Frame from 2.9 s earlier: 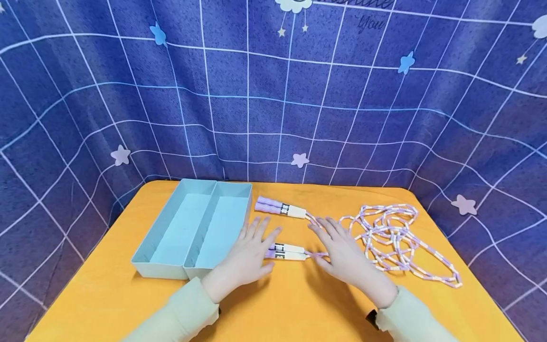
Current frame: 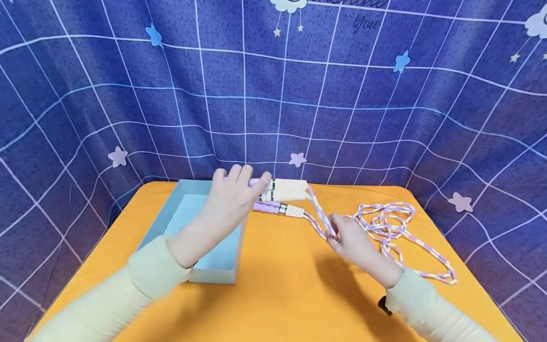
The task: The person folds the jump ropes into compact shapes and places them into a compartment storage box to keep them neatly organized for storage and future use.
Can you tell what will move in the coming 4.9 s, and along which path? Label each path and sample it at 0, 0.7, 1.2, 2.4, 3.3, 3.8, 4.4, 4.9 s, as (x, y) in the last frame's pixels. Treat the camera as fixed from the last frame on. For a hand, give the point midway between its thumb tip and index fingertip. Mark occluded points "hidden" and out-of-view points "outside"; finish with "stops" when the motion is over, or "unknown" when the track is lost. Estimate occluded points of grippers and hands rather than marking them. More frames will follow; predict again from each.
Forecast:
purple and white beaded jump rope: (289, 190) (263, 173) (268, 182) (314, 213) (321, 220) (313, 209) (305, 193) (296, 175)
left hand: (252, 180) (227, 170) (232, 177) (287, 196) (297, 210) (283, 199) (272, 184) (263, 168)
right hand: (323, 231) (335, 241) unknown

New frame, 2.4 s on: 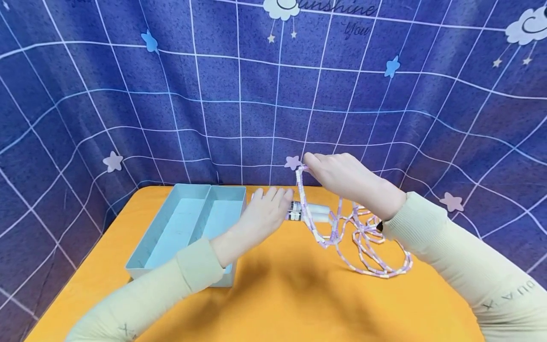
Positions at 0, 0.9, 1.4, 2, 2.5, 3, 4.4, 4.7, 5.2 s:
purple and white beaded jump rope: (309, 214) (316, 220) (308, 210) (301, 194) (291, 177) (275, 162) (297, 202) (305, 213) (320, 233)
left hand: (282, 197) (292, 211) (279, 200) (268, 185) (259, 170) (240, 159) (270, 193) (279, 202) (292, 219)
right hand: (307, 169) (311, 171) (316, 187) (319, 203) (317, 225) (316, 233) (311, 181) (313, 165) (319, 149)

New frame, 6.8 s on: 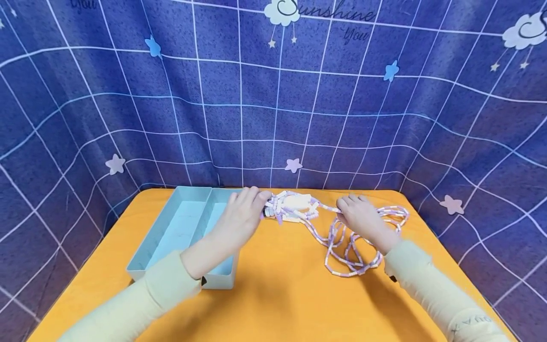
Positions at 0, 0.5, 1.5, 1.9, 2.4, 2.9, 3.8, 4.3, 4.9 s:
purple and white beaded jump rope: (291, 204) (281, 184) (273, 184) (279, 189) (282, 192) (289, 205) (315, 246) (323, 258) (315, 244)
left hand: (258, 202) (246, 186) (243, 183) (252, 186) (257, 189) (265, 198) (289, 228) (298, 237) (288, 229)
right hand: (334, 212) (328, 229) (325, 211) (326, 200) (319, 203) (322, 185) (321, 154) (316, 161) (316, 180)

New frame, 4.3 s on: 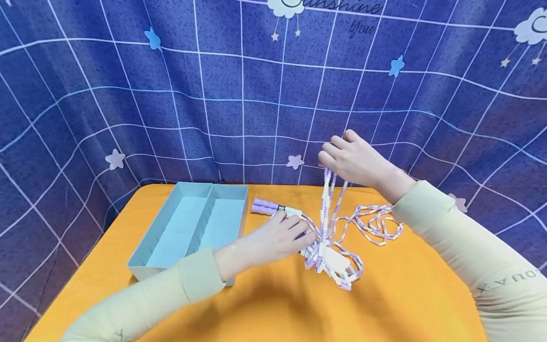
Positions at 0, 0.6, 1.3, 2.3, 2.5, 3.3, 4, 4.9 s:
purple and white beaded jump rope: (326, 257) (318, 243) (305, 217) (284, 178) (280, 178) (264, 182) (277, 199) (307, 231)
left hand: (301, 236) (291, 228) (274, 212) (253, 182) (251, 180) (239, 181) (254, 195) (281, 220)
right hand: (320, 159) (319, 178) (314, 208) (306, 242) (305, 245) (307, 231) (313, 202) (322, 160)

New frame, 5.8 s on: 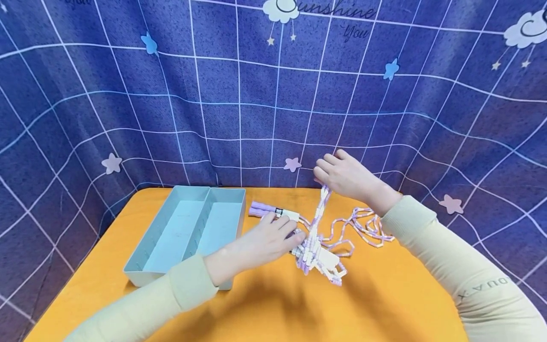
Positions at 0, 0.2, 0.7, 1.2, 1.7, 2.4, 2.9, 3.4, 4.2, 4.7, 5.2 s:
purple and white beaded jump rope: (315, 255) (311, 251) (304, 242) (294, 222) (279, 195) (264, 183) (265, 190) (282, 207) (312, 251) (324, 270) (315, 251)
left hand: (291, 237) (288, 233) (280, 228) (267, 213) (251, 193) (237, 182) (241, 189) (256, 200) (288, 234) (299, 247) (289, 235)
right hand: (313, 175) (314, 182) (314, 193) (321, 204) (316, 217) (311, 224) (307, 214) (307, 196) (307, 161) (313, 174) (315, 191)

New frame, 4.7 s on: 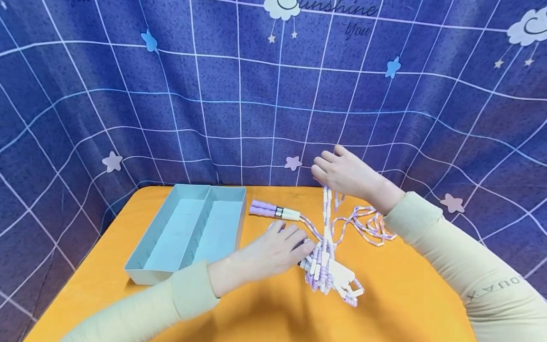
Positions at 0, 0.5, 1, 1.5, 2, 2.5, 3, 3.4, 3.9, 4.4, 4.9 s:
purple and white beaded jump rope: (325, 269) (316, 250) (300, 211) (281, 189) (271, 191) (273, 200) (290, 219) (306, 236) (309, 235) (299, 218) (292, 205)
left hand: (299, 246) (290, 234) (272, 208) (253, 190) (244, 189) (248, 195) (265, 210) (282, 225) (283, 225) (274, 214) (267, 204)
right hand: (314, 173) (316, 190) (312, 211) (308, 224) (303, 232) (302, 221) (304, 204) (309, 195) (305, 201) (305, 209) (308, 215)

